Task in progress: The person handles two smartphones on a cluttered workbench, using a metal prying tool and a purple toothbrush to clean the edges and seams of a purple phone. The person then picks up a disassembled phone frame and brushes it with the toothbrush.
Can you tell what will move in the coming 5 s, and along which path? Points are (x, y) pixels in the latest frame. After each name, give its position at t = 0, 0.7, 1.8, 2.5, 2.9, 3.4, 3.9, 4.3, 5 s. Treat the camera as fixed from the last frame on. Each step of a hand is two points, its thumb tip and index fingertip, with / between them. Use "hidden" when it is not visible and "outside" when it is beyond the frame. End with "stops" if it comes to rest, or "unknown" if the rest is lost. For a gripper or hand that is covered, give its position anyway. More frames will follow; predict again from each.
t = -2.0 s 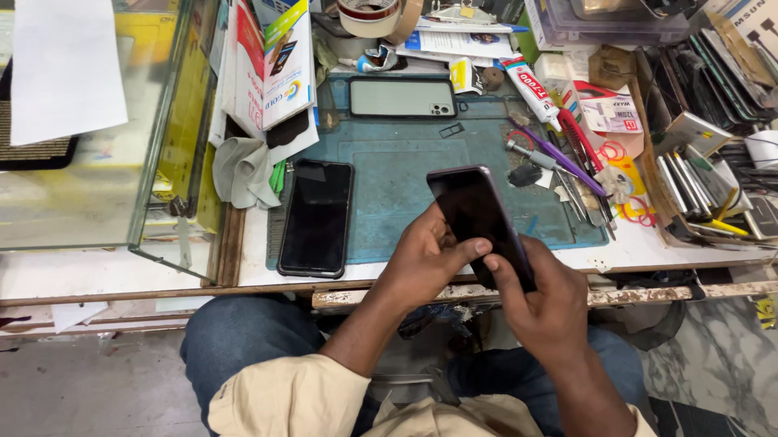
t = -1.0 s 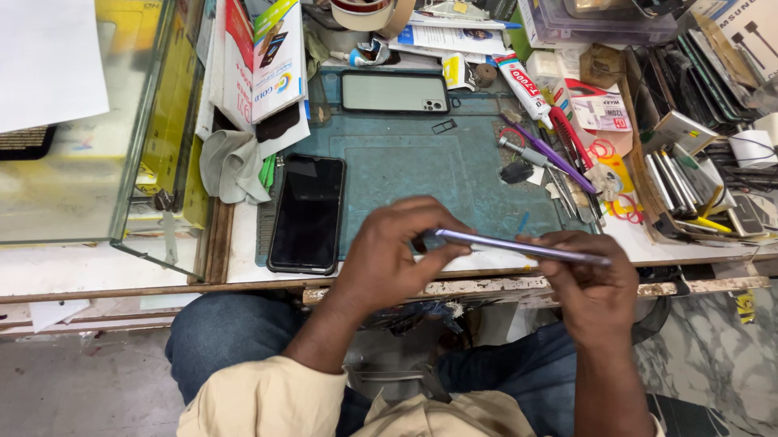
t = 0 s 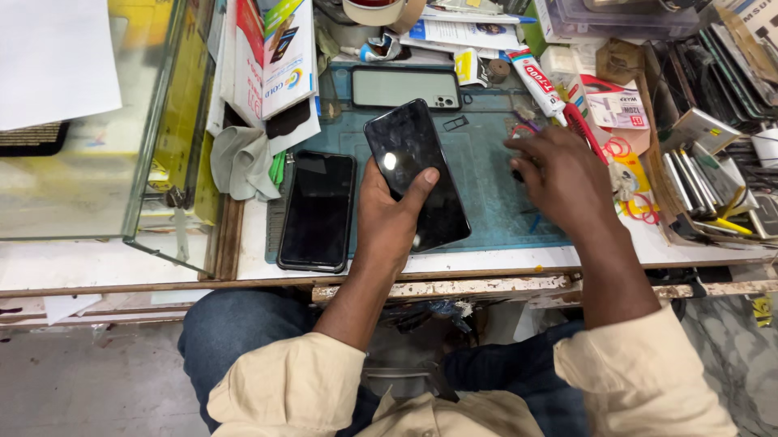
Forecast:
purple smartphone: (417, 176) (410, 176) (405, 183) (409, 185) (408, 185) (410, 188) (421, 195) (425, 201) (413, 197)
small black SIM tray: (455, 123) (456, 125) (477, 228) (475, 231) (474, 236) (472, 242) (470, 249) hidden hidden
left hand: (436, 172)/(413, 151) (424, 171)/(408, 149) (422, 180)/(403, 150) (428, 184)/(408, 149) (426, 182)/(409, 153) (430, 187)/(412, 155) (446, 201)/(427, 158) (447, 206)/(434, 163) (432, 200)/(418, 164)
right hand: (511, 163)/(509, 145) (453, 133)/(467, 123) (482, 233)/(504, 209) (480, 241)/(495, 224) (496, 242)/(498, 219) (480, 250)/(479, 237) (470, 261)/(464, 239) (469, 265)/(458, 256) (447, 259)/(455, 242)

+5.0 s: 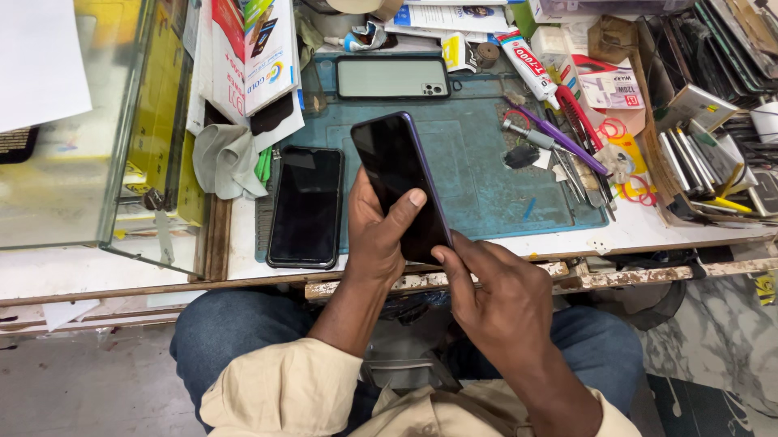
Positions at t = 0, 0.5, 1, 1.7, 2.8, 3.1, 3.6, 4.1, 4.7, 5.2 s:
purple smartphone: (402, 187) (471, 191) (678, 258) (630, 309) (518, 318) (515, 322) (523, 332) (486, 295) (469, 269) (477, 282)
translucent phone case with black rim: (391, 76) (391, 76) (404, 75) (431, 49) (524, 327) (521, 336) (529, 346) (490, 307) (472, 280) (483, 294)
left hand: (422, 190)/(407, 153) (481, 191)/(468, 164) (408, 90)/(405, 41) (417, 70)/(417, 48) (504, 304)/(514, 272) (528, 308)/(524, 272) (542, 339)/(532, 323) (495, 273)/(500, 279) (467, 258)/(473, 251) (501, 294)/(457, 216)
right hand: (439, 250)/(447, 232) (489, 245)/(490, 238) (720, 292)/(719, 275) (674, 286)/(654, 271) (533, 289)/(561, 262) (531, 288)/(559, 273) (573, 289)/(556, 269) (513, 341)/(497, 332) (460, 334)/(458, 317) (480, 327)/(487, 310)

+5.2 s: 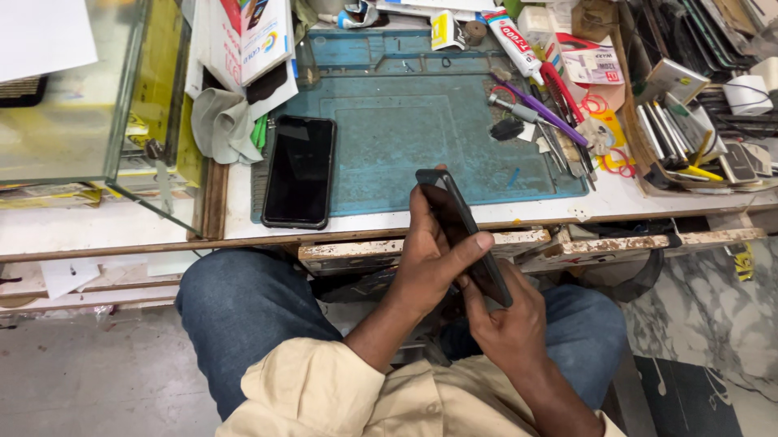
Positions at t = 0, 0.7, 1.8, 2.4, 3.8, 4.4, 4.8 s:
purple smartphone: (463, 237) (535, 181) (340, 133) (364, 146) (365, 154) (391, 165) (419, 138)
black smartphone in dark case: (299, 171) (299, 171) (413, 115) (416, 118) (353, 66) (338, 73) (338, 73)
translucent phone case with black rim: (467, 237) (535, 181) (343, 133) (367, 146) (370, 154) (394, 165) (421, 138)
left hand: (485, 241)/(444, 175) (555, 248)/(498, 105) (370, 125)/(329, 65) (392, 136)/(354, 89) (389, 142)/(351, 93) (424, 160)/(382, 103) (450, 133)/(408, 80)
right hand: (467, 282)/(474, 266) (336, 212)/(335, 157) (400, 149)/(437, 87) (400, 150)/(444, 101) (339, 101)/(389, 26) (349, 89)/(379, 42) (511, 123)/(512, 105)

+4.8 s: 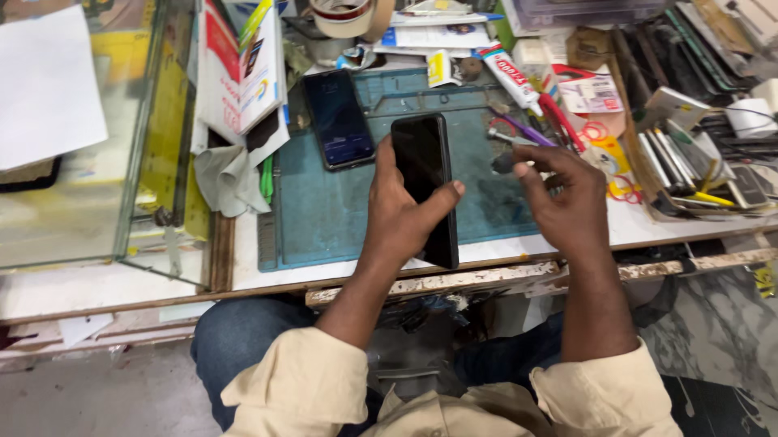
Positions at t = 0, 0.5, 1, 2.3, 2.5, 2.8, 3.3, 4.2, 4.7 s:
purple smartphone: (425, 188) (439, 167) (439, 171) stops
translucent phone case with black rim: (428, 188) (441, 167) (442, 171) stops
left hand: (456, 185)/(413, 131) (469, 160)/(419, 118) (472, 167)/(420, 117) (475, 171)/(428, 118) stops
right hand: (519, 167)/(519, 148) (549, 178)/(543, 176) (526, 190)/(523, 187) stops

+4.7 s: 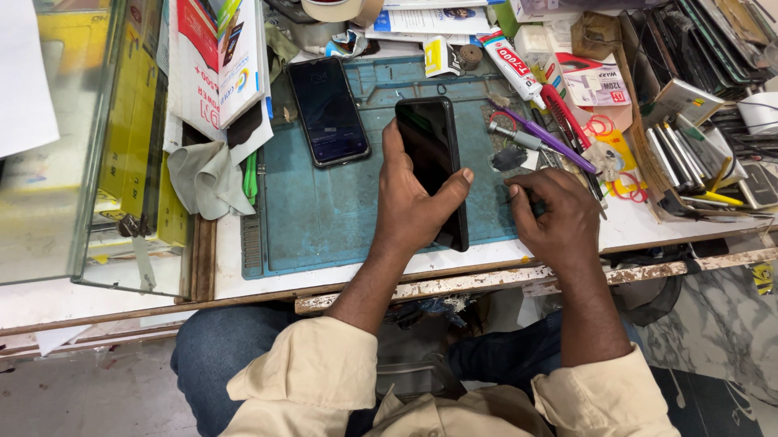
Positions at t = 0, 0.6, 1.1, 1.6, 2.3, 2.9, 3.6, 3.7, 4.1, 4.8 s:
purple smartphone: (433, 172) (434, 173) (434, 172) (450, 159) (462, 162) (465, 162) (460, 165) (458, 166) (458, 166) (467, 160)
translucent phone case with black rim: (435, 172) (436, 173) (437, 172) (450, 159) (462, 162) (465, 162) (460, 165) (458, 166) (458, 166) (467, 160)
left hand: (467, 173)/(418, 110) (468, 172)/(418, 110) (471, 170)/(419, 109) (436, 149)/(417, 111) (444, 154)/(434, 116) (443, 156)/(432, 116) (399, 142)/(429, 133) (398, 141)/(430, 141) (396, 143)/(425, 147) (412, 153)/(415, 117)
right hand: (516, 187)/(514, 183) (516, 187)/(513, 183) (516, 186)/(513, 183) (436, 226)/(484, 137) (442, 212)/(498, 145) (444, 212)/(497, 147) (447, 216)/(493, 140) (450, 218)/(492, 141) (451, 217)/(495, 132) (451, 206)/(508, 135)

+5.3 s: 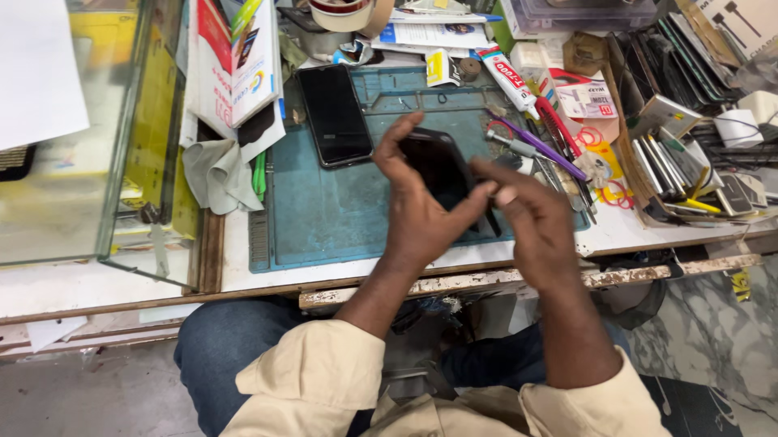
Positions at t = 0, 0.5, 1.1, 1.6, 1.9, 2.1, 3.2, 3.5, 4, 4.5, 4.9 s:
purple smartphone: (447, 180) (464, 185) (444, 187) (454, 191) (448, 190) (452, 196) (380, 198) (397, 204) (447, 205) (439, 206) (421, 179)
translucent phone case with black rim: (455, 180) (475, 181) (476, 161) (467, 186) (459, 191) (461, 200) (448, 142) (448, 150) stops
left hand: (491, 184)/(406, 122) (513, 208)/(438, 144) (495, 197)/(415, 133) (498, 208)/(425, 130) (493, 206)/(431, 128) (489, 209)/(444, 138) (318, 155)/(348, 132) (334, 158)/(380, 147) (454, 234)/(425, 128) (449, 217)/(466, 159) (446, 194)/(443, 146)
right hand: (502, 187)/(485, 156) (494, 150)/(483, 144) (502, 104)/(497, 113) (473, 159)/(467, 144) (465, 175)/(463, 155) (466, 185)/(466, 162) (497, 170)/(514, 144) (443, 256)/(442, 222) (491, 225)/(475, 206) (528, 189)/(542, 158) (540, 180)/(550, 164)

